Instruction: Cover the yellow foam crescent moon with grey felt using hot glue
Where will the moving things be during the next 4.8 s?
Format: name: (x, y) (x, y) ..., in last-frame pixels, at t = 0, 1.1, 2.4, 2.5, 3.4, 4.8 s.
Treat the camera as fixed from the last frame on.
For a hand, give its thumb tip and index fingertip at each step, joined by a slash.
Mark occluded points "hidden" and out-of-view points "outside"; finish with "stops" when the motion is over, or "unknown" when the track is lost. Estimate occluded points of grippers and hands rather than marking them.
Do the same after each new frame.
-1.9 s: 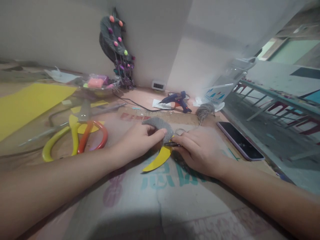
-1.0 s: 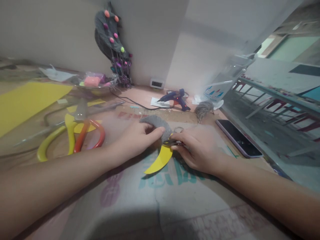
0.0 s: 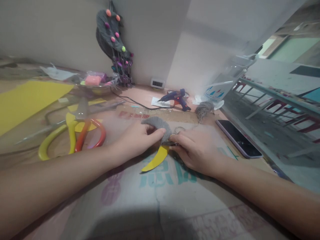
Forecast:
yellow crescent moon partly wrapped in grey: (166, 137) (172, 128) (168, 133) stops
small dark thread snips: (172, 143) (189, 131) (176, 141) (176, 139) (174, 142) (171, 141)
left hand: (164, 130)/(155, 145) (168, 133)/(163, 140) (167, 126)/(160, 141) (166, 127)/(160, 142) (165, 128)/(158, 145) (165, 127)/(157, 143)
right hand: (172, 144)/(172, 145) (178, 133)/(182, 141) (176, 144)/(174, 140) (176, 142)/(175, 140) (176, 141)/(174, 141) (173, 143)/(176, 145)

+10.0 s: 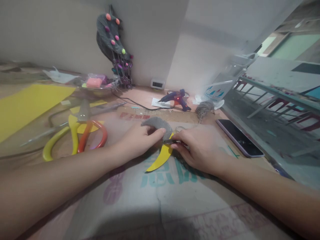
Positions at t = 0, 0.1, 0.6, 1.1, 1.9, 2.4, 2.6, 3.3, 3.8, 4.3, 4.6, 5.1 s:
yellow crescent moon partly wrapped in grey: (167, 136) (167, 136) (168, 137) (170, 130) (174, 125) (172, 128) (173, 127) (179, 122) (171, 129) (171, 130) (171, 129) (168, 129)
small dark thread snips: (173, 141) (172, 142) (173, 142) (186, 135) (189, 129) (187, 132) (188, 130) (195, 125) (186, 132) (186, 132) (185, 131) (189, 135)
left hand: (165, 130)/(157, 146) (164, 131)/(157, 146) (165, 130)/(157, 145) (164, 124)/(158, 139) (168, 132)/(167, 141) (166, 126)/(163, 137) (167, 129)/(164, 137) (159, 122)/(160, 130) (166, 123)/(162, 134) (166, 129)/(161, 140) (169, 126)/(162, 140) (164, 124)/(160, 135)
right hand: (174, 143)/(176, 142) (173, 143)/(176, 143) (173, 143)/(175, 142) (173, 142)/(177, 137) (176, 133)/(178, 138) (174, 135)/(176, 141) (176, 132)/(177, 138) (183, 127)/(185, 133) (175, 135)/(179, 141) (174, 135)/(179, 142) (173, 135)/(176, 141) (176, 139)/(182, 138)

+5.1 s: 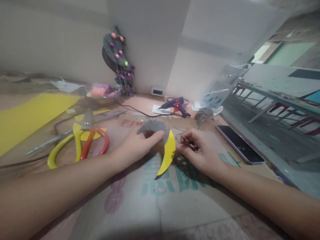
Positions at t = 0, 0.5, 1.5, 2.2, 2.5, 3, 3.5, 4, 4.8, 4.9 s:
yellow crescent moon partly wrapped in grey: (168, 137) (166, 138) (166, 142) (167, 143) stops
small dark thread snips: (188, 143) (180, 151) (174, 149) stops
left hand: (164, 132)/(160, 143) (168, 135)/(160, 148) (165, 138)/(158, 152) (167, 139)/(157, 154) stops
right hand: (176, 147)/(182, 146) (170, 156)/(170, 150) (174, 153)/(172, 150) (172, 153)/(173, 152) (172, 154)/(175, 153) (173, 153)/(174, 150) (172, 153)/(174, 151) (173, 154)/(175, 151) (173, 152)/(175, 153) (173, 151)/(175, 153)

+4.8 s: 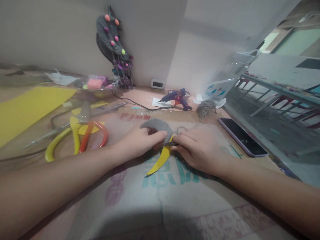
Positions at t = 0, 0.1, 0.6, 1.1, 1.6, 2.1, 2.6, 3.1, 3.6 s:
yellow crescent moon partly wrapped in grey: (169, 137) (169, 137) (168, 136) (168, 137) (169, 137) (168, 138) (169, 135) (169, 130) (170, 125)
small dark thread snips: (173, 143) (173, 143) (174, 143) (172, 144) (174, 143) (172, 144) (175, 142) (190, 134) (185, 132)
left hand: (167, 133)/(158, 149) (167, 133)/(158, 149) (168, 132)/(158, 147) (166, 134)/(158, 148) (168, 132)/(158, 147) (165, 134)/(157, 148) (167, 130)/(158, 146) (164, 124)/(162, 138) (167, 124)/(159, 135)
right hand: (174, 144)/(176, 145) (174, 144)/(176, 146) (175, 146)/(176, 144) (174, 144)/(175, 145) (175, 147)/(177, 145) (175, 144)/(177, 146) (176, 145)/(178, 144) (176, 140)/(180, 136) (171, 135)/(173, 142)

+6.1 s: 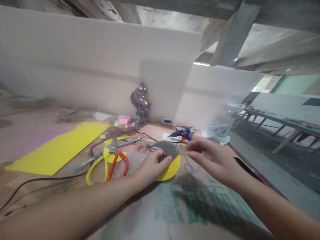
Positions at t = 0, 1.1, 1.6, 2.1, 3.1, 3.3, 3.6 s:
blue hot glue gun: (183, 133) (183, 133) (184, 134) (185, 133) (201, 147) (199, 156) (199, 156)
left hand: (173, 158)/(168, 163) (171, 154)/(165, 158) (171, 154)/(166, 159) (171, 156)/(167, 158) (169, 152)/(168, 151) (169, 152)/(169, 150) (169, 152)/(166, 151)
right hand: (187, 151)/(185, 146) (179, 178)/(181, 178) (190, 140)/(190, 134) (180, 138)/(183, 140) (193, 153)/(193, 156) (193, 161)/(194, 165) (193, 162)/(193, 166)

